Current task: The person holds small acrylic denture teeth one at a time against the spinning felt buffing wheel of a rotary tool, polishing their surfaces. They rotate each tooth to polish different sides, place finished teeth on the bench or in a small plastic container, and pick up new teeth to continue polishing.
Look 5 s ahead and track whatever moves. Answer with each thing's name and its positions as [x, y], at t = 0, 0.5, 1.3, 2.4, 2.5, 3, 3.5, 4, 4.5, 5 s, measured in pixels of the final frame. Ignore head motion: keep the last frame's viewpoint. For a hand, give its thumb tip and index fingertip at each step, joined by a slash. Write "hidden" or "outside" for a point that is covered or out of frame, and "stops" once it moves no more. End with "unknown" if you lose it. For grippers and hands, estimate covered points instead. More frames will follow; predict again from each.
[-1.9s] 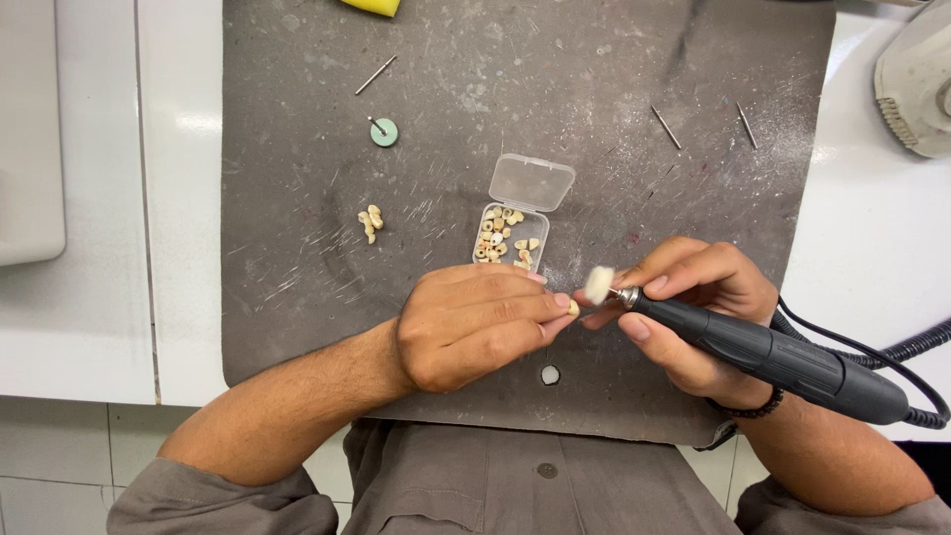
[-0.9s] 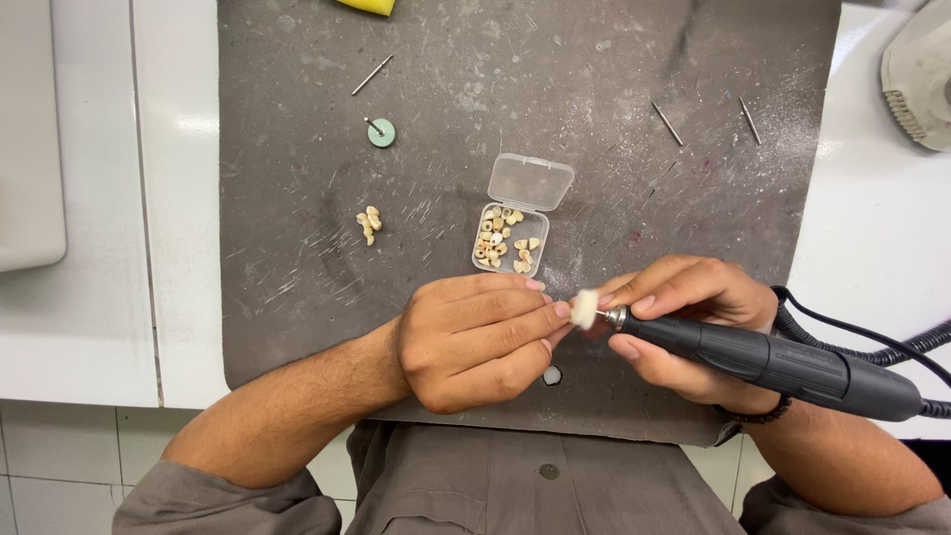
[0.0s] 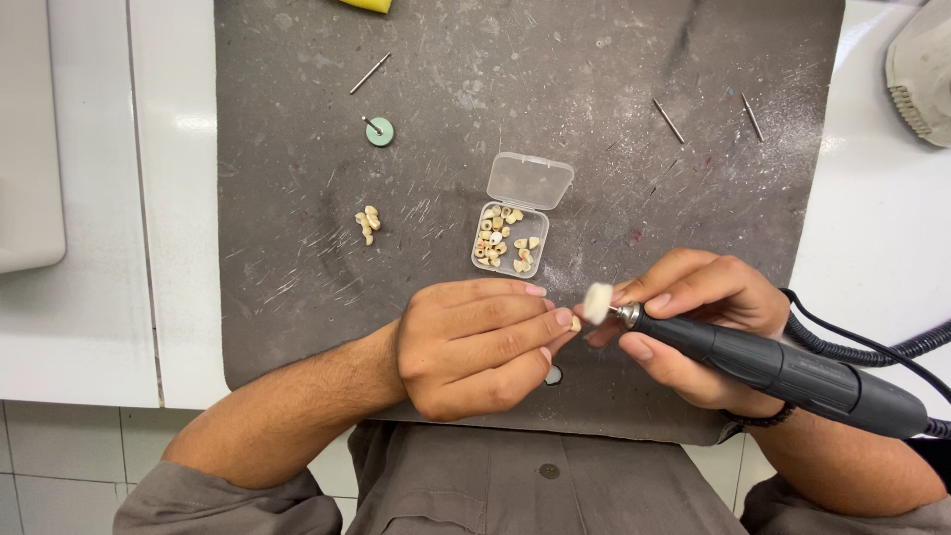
black rotary tool with felt buffing wheel: [768, 367] [765, 371] [765, 371] [774, 340] [776, 341] [784, 341] [781, 341] [781, 343] [787, 366] [783, 345]
small cream acrylic denture tooth: [575, 324] hidden hidden hidden hidden [563, 344] [562, 345] [572, 351] [578, 317] hidden
left hand: [551, 344]/[534, 349] [547, 348]/[536, 353] [553, 346]/[538, 354] [529, 291]/[537, 274] [532, 295]/[551, 281] [551, 356]/[559, 335] [548, 351]/[563, 335] [553, 356]/[574, 342] [567, 332]/[586, 295] [530, 258]/[542, 238]
right hand: [631, 340]/[654, 306] [624, 351]/[646, 319] [626, 354]/[647, 319] [650, 290]/[675, 259] [653, 291]/[677, 259] [658, 290]/[686, 258] [655, 291]/[683, 260] [653, 292]/[685, 261] [657, 334]/[686, 299] [661, 291]/[690, 262]

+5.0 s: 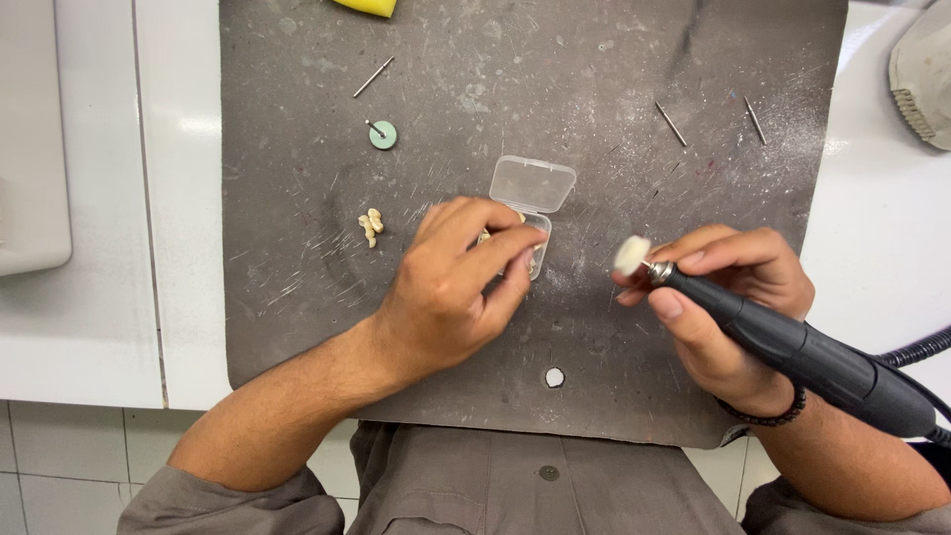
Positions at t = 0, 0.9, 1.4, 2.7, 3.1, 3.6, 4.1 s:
black rotary tool with felt buffing wheel: [785, 349] [783, 327] [782, 323] [773, 328] [772, 328] [770, 327] [764, 329]
small cream acrylic denture tooth: hidden hidden hidden hidden [398, 128] [442, 132] [455, 144]
left hand: [531, 262]/[543, 242] [378, 134]/[389, 114] [321, 110]/[315, 89] [327, 146]/[326, 111] [402, 145]/[399, 114] [439, 160]/[440, 105] [452, 171]/[468, 137]
right hand: [663, 295]/[691, 266] [664, 248]/[696, 234] [664, 247]/[698, 234] [657, 253]/[694, 238] [656, 252]/[694, 236] stops

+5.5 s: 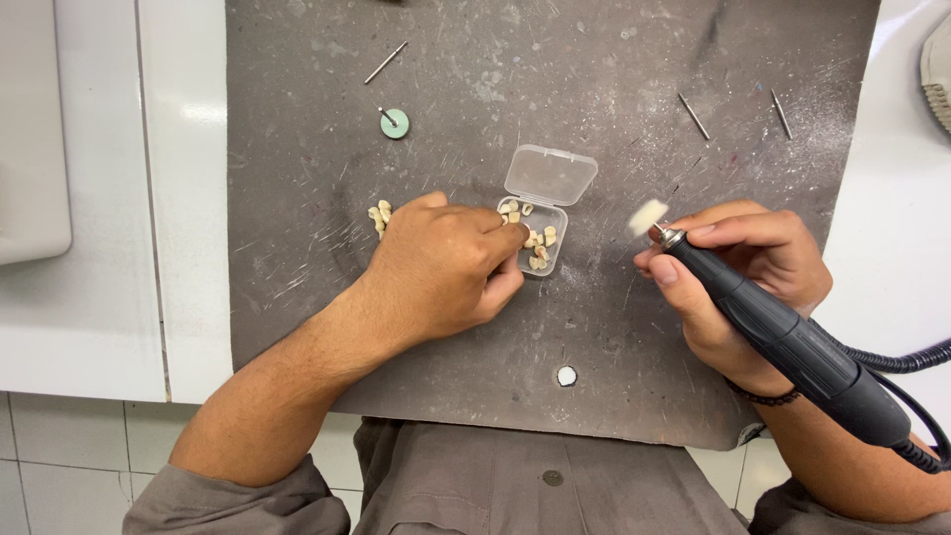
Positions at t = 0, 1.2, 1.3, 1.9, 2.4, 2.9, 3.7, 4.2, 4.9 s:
black rotary tool with felt buffing wheel: [782, 331] [784, 335] [783, 335] [785, 336] [781, 335] [784, 337] [780, 340] [798, 359] [788, 359]
small cream denture tooth with hole: [526, 210] [526, 210] [526, 210] [526, 210] [530, 218] [532, 222] [552, 252] [568, 276] [570, 309]
left hand: [509, 252]/[520, 234] [501, 255]/[505, 244] [504, 257]/[513, 240] [508, 254]/[526, 224] [512, 257]/[521, 231] [514, 264]/[524, 237] [510, 261]/[520, 242] [558, 285]/[570, 267] [575, 329]/[553, 308]
right hand: [665, 255]/[706, 241] [662, 259]/[705, 242] [662, 259]/[704, 241] [663, 260]/[705, 242] [661, 258]/[702, 241] [664, 260]/[706, 238] [660, 262]/[701, 242] [659, 318]/[691, 283] [647, 340]/[671, 304]

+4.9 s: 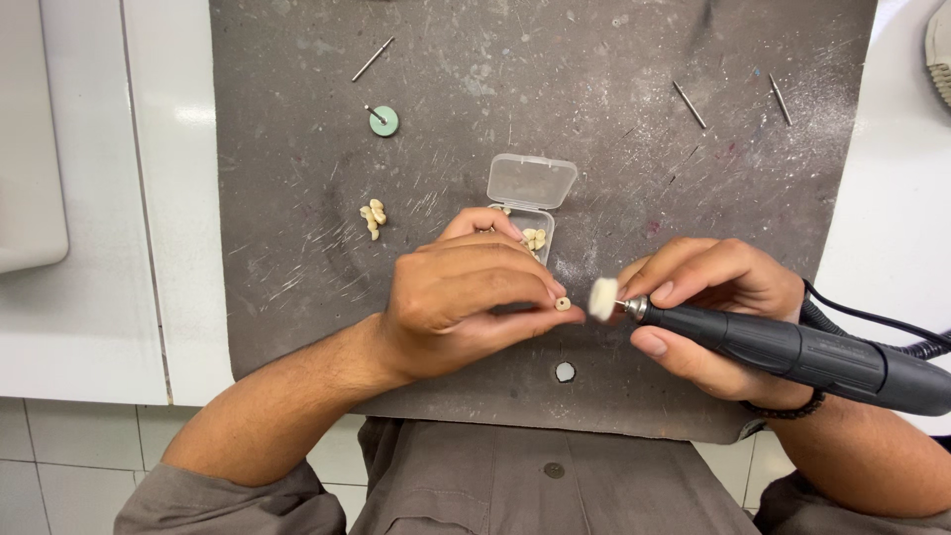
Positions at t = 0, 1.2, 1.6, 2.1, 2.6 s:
black rotary tool with felt buffing wheel: [788, 349] [772, 362] [769, 378] [800, 344] [859, 362]
left hand: [570, 324]/[547, 303] [567, 327]/[549, 317] [570, 328]/[548, 320] [567, 310]/[563, 296] [555, 312]/[565, 287]
right hand: [644, 332]/[667, 296] [622, 339]/[645, 303] [616, 337]/[642, 304] [679, 303]/[711, 271] [738, 303]/[777, 268]

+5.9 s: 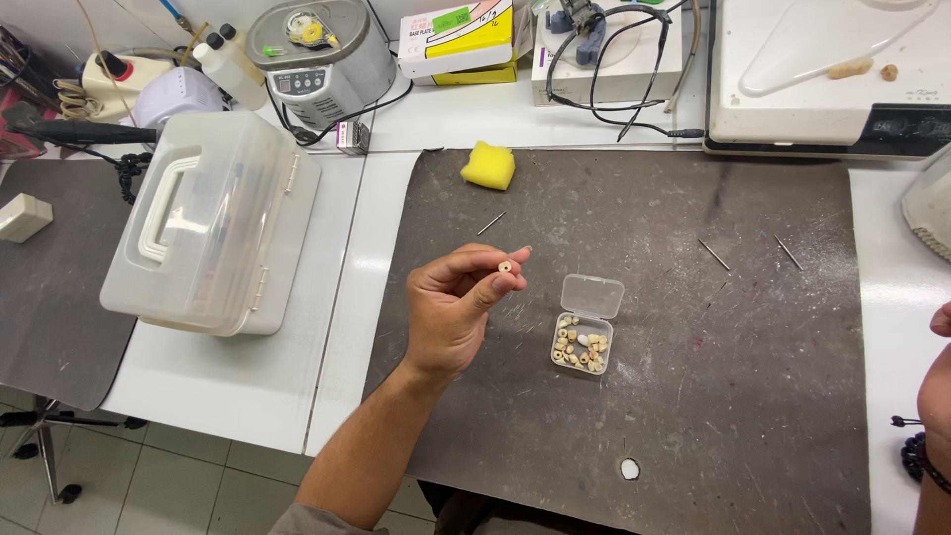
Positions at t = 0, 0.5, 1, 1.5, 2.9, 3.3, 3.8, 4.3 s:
small cream denture tooth with hole: [505, 266] [513, 269] [527, 311] hidden [544, 328] [547, 336] [554, 348] [549, 341]
left hand: [508, 281]/[511, 265] [512, 280]/[518, 267] [519, 317]/[507, 304] [542, 306]/[549, 298] [534, 338]/[546, 327] [536, 346]/[545, 336] [548, 361]/[551, 347] [548, 356]/[546, 341]

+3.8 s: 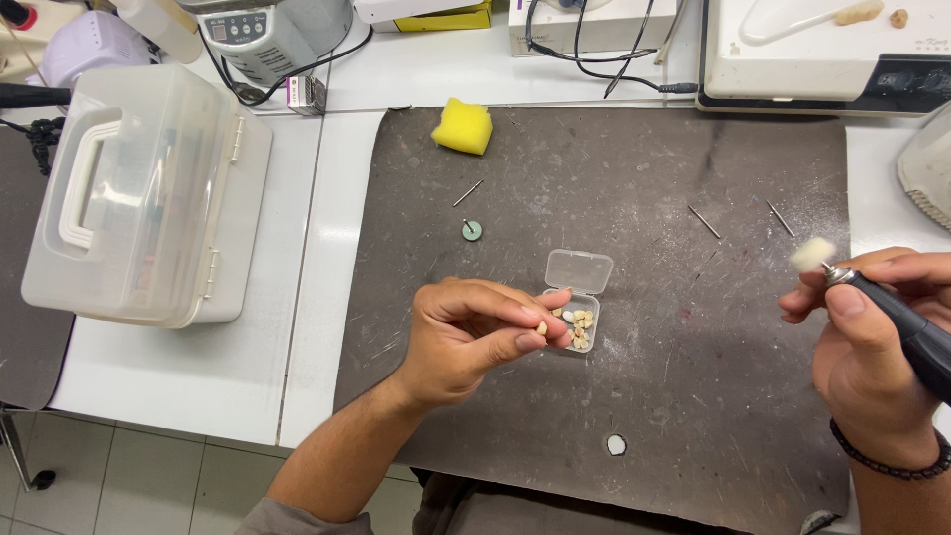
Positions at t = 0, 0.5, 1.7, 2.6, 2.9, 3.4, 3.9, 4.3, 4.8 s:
black rotary tool with felt buffing wheel: [909, 325] [907, 331] [899, 335] [895, 336] [894, 336] [894, 338] [896, 335] [922, 358] [911, 352]
left hand: [534, 341]/[538, 327] [535, 335]/[533, 321] [526, 322]/[539, 310] [539, 327]/[540, 304] [543, 330]/[544, 310] [544, 344]/[539, 312] [552, 344]/[545, 324] [534, 276]/[531, 265] [452, 275]/[457, 255]
right hand: [839, 294]/[864, 290] [836, 296]/[865, 292] [829, 290]/[859, 289] [825, 295]/[851, 295] [825, 294]/[851, 294] [824, 300]/[851, 299] [826, 303]/[851, 299] [849, 321]/[876, 312] [845, 325]/[872, 314]

